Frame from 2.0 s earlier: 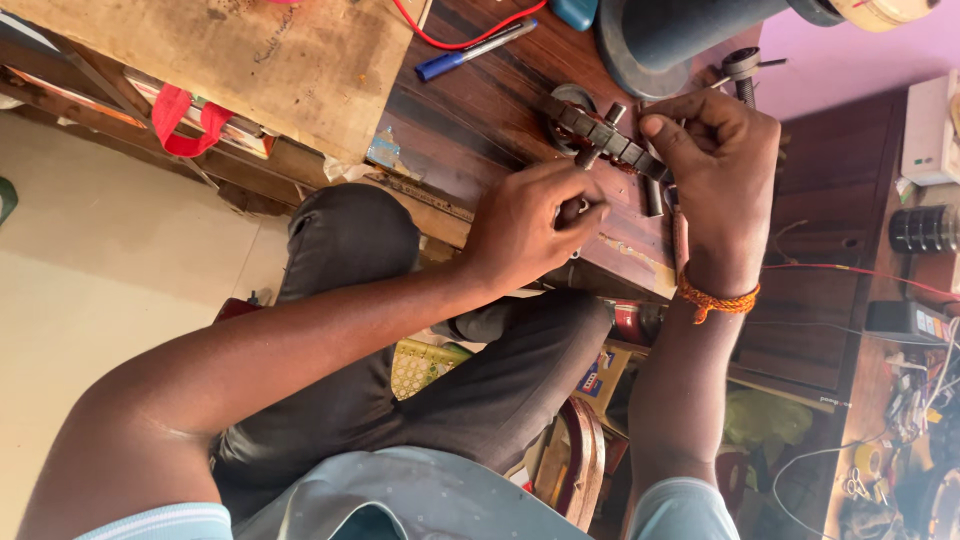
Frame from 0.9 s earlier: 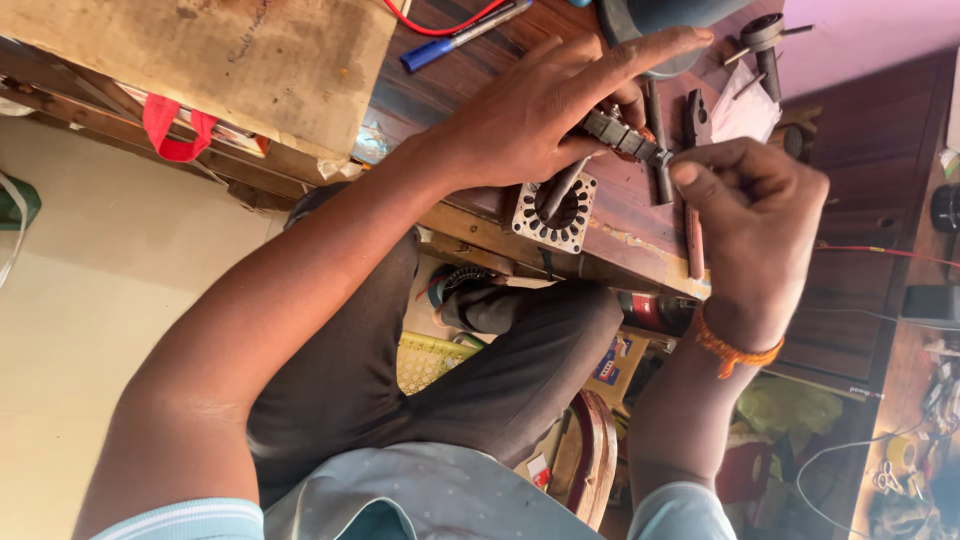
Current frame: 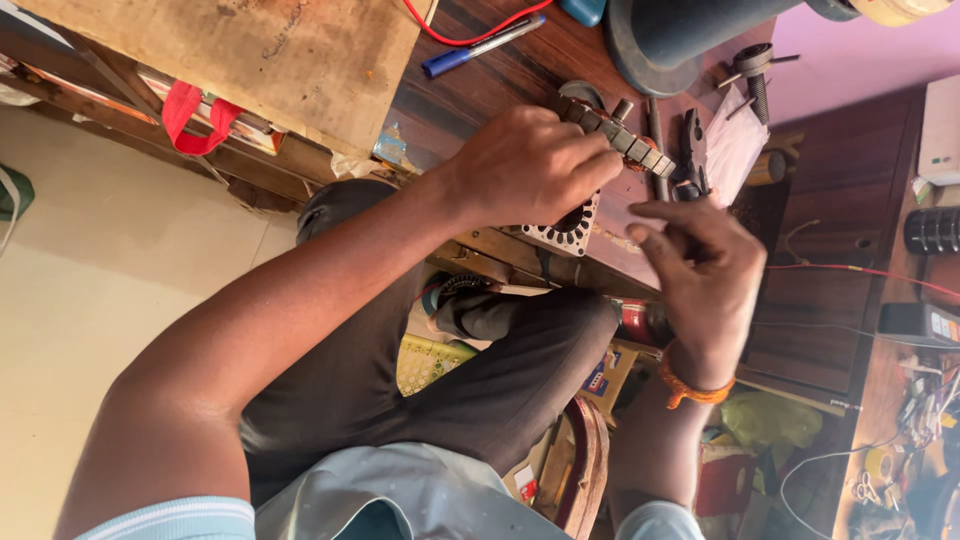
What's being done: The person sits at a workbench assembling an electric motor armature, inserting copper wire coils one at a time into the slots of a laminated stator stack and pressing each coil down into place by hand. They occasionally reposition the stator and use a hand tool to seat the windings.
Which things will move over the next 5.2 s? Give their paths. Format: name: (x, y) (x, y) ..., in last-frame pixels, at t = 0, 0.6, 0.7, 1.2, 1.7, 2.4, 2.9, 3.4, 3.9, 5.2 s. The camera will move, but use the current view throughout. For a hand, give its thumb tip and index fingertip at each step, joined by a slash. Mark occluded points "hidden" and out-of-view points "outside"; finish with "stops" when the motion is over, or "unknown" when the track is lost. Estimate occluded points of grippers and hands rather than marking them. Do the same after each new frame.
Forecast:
thin copper winding wire: (630, 219) (643, 104) (654, 101) (689, 170) (613, 196) (659, 175) (654, 104) (674, 101) (707, 181) (651, 208)
left hand: (604, 167)/(597, 163) (607, 161)/(593, 153) (612, 165)/(592, 158) (618, 174)/(689, 81) (630, 186)/(691, 102) (606, 176)/(600, 159) (609, 177)/(590, 165) (624, 174)/(610, 159) (611, 158)/(702, 95) (604, 164)/(593, 161)
right hand: (631, 229)/(640, 207) (652, 108)/(650, 107) (663, 105)/(661, 106) (698, 170)/(697, 172) (620, 203)/(625, 198) (671, 178)/(674, 173) (658, 105)/(662, 107) (683, 98)/(680, 104) (717, 181)/(711, 183) (655, 214)/(663, 199)

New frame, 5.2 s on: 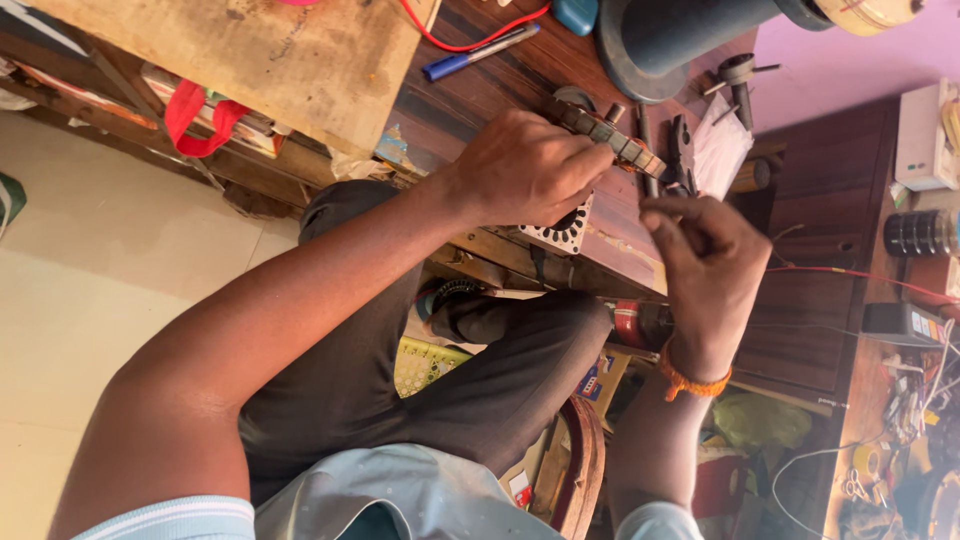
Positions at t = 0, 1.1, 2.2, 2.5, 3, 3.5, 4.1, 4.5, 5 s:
thin copper winding wire: (642, 212) (679, 138) (582, 195) (604, 223) (649, 132) (658, 129) (664, 197) (629, 200) (595, 208)
left hand: (596, 169)/(585, 166) (624, 182)/(619, 168) (604, 174)/(671, 146) (594, 185)/(596, 178) (594, 173)/(577, 158) (604, 173)/(589, 165) (613, 183)/(677, 108) (603, 169)/(660, 116) (597, 179)/(608, 174)
right hand: (646, 217)/(653, 202) (683, 141)/(682, 141) (588, 203)/(593, 192) (617, 238)/(617, 221) (657, 133)/(664, 134) (667, 130)/(663, 129) (677, 204)/(676, 203) (635, 200)/(638, 197) (594, 207)/(602, 201)

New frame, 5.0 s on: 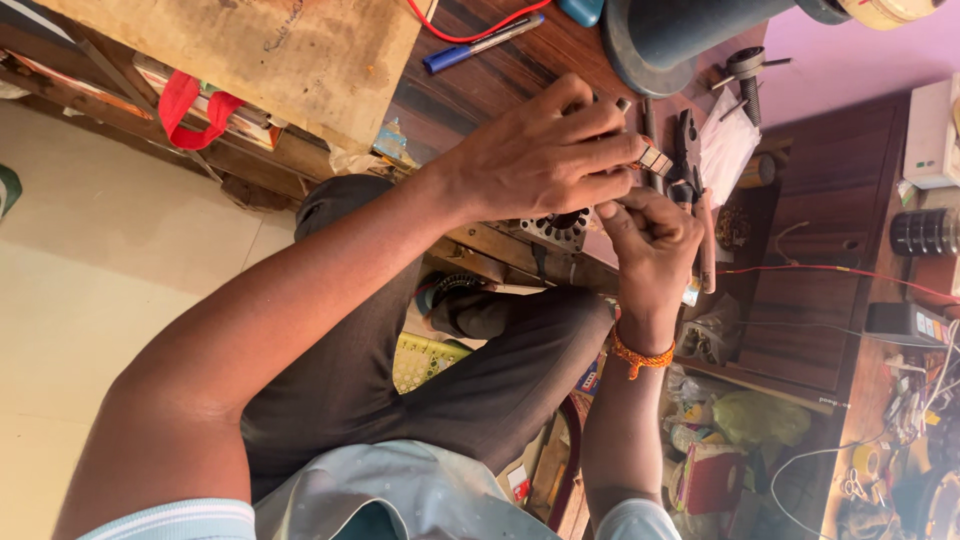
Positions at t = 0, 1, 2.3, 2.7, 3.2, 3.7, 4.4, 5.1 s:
thin copper winding wire: (598, 204) (652, 107) (625, 215) (584, 215) (659, 149) (653, 103) (690, 141) (611, 200)
left hand: (602, 175)/(613, 170) (605, 173)/(591, 161) (621, 183)/(679, 96) (610, 180)/(612, 172) (598, 165)/(583, 155) (605, 170)/(592, 157) (615, 163)/(681, 139) (623, 166)/(683, 104)
right hand: (598, 203)/(606, 197) (661, 109)/(659, 108) (636, 215)/(640, 208) (585, 215)/(595, 215) (673, 151)/(680, 142) (657, 100)/(659, 102) (689, 140)/(689, 152) (621, 209)/(626, 203)

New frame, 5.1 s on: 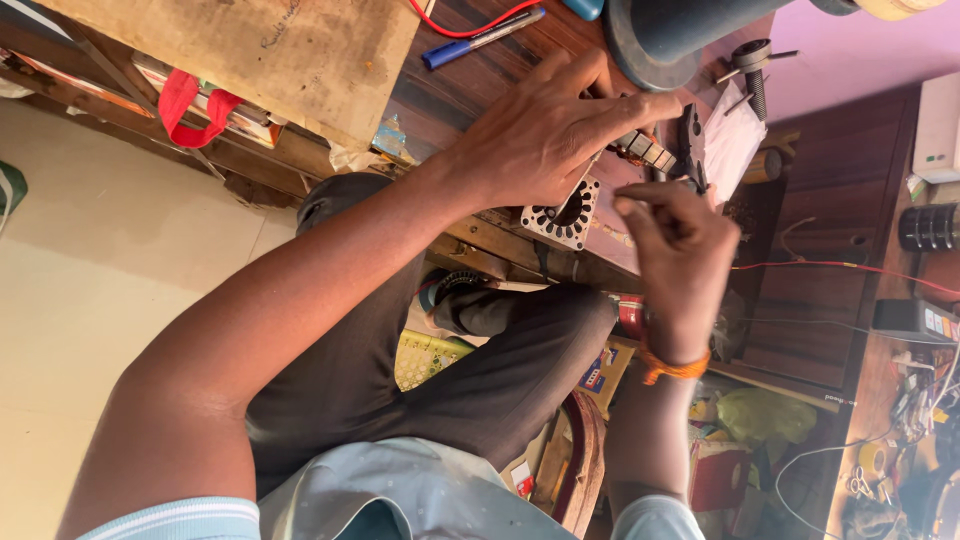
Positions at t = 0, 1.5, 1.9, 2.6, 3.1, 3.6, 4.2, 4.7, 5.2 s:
thin copper winding wire: (614, 197) (684, 98) (709, 150) (598, 200) (662, 185) (652, 101) (679, 112) (707, 187) (596, 189)
left hand: (625, 162)/(685, 99) (629, 174)/(608, 164) (619, 139)/(697, 103) (589, 158)/(658, 162) (613, 176)/(601, 168) (616, 176)/(592, 163) (621, 173)/(604, 159) (620, 155)/(687, 113) (614, 162)/(666, 144)
right hand: (623, 206)/(628, 199) (689, 98)/(688, 95) (718, 148)/(713, 151) (603, 203)/(613, 203) (669, 190)/(674, 182) (666, 108)/(668, 92) (688, 108)/(706, 116) (718, 181)/(721, 176) (602, 193)/(604, 180)

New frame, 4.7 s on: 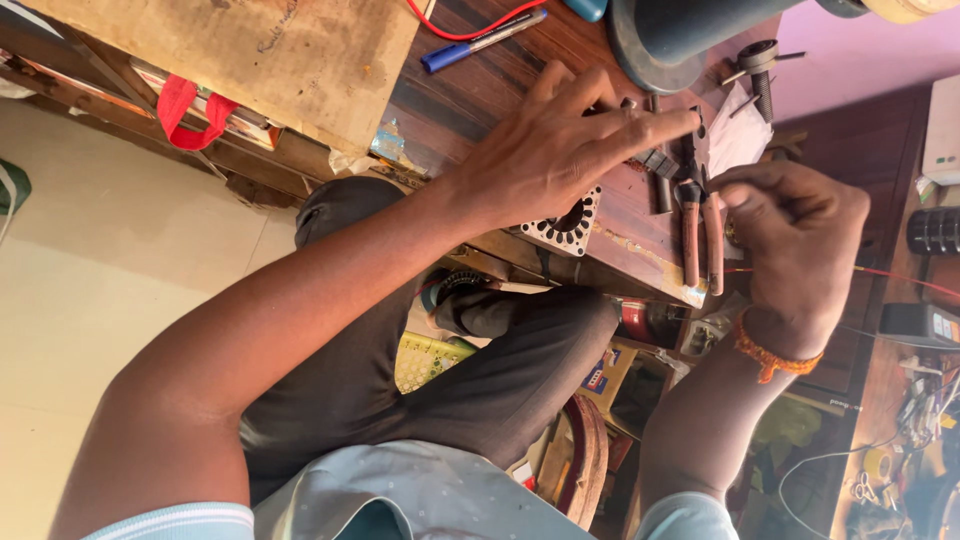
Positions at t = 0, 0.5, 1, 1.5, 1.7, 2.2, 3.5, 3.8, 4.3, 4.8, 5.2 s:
thin copper winding wire: (711, 189) (598, 190) (566, 203) (544, 205) (542, 209) (545, 205) (533, 215) (540, 201) (602, 195) (615, 102) (658, 112)
left hand: (623, 156)/(692, 114) (617, 163)/(669, 145) (558, 175)/(629, 170) (526, 189)/(593, 146) (544, 193)/(612, 156) (539, 158)/(583, 101) (510, 140)/(588, 133) (519, 173)/(584, 158) (557, 178)/(560, 167) (571, 161)/(555, 159) (581, 148)/(655, 135)
right hand: (722, 183)/(726, 177) (605, 194)/(606, 181) (580, 230)/(572, 206) (559, 238)/(552, 211) (557, 225)/(553, 210) (557, 220)/(554, 200) (543, 220)/(544, 205) (549, 209)/(547, 192) (605, 210)/(615, 183) (630, 103)/(636, 99) (667, 118)/(666, 110)

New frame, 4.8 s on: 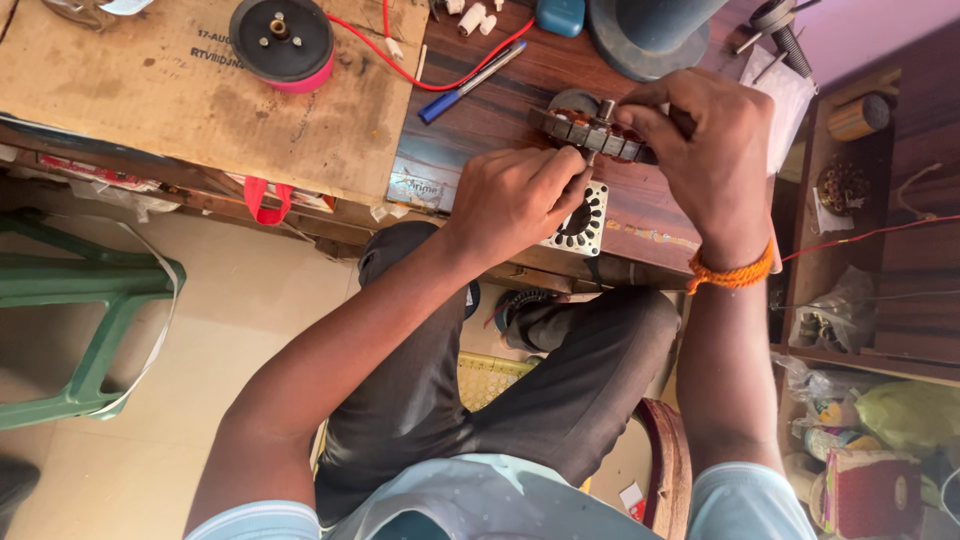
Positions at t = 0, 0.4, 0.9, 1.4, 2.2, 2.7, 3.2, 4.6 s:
thin copper winding wire: (615, 110) (674, 105) (610, 200) (604, 218) (656, 103) (690, 164) (614, 218) (670, 108)
left hand: (585, 174)/(566, 176) (592, 159)/(653, 133) (571, 169)/(620, 127) (578, 201)/(590, 185) (593, 178)/(569, 179) (602, 171)/(644, 115) (603, 188)/(634, 176) (616, 183)/(609, 177)
right hand: (630, 107)/(635, 101) (683, 108)/(682, 100) (617, 203)/(624, 192) (609, 227)/(615, 212) (661, 110)/(661, 106) (694, 164)/(701, 162) (614, 208)/(620, 207) (675, 108)/(678, 110)

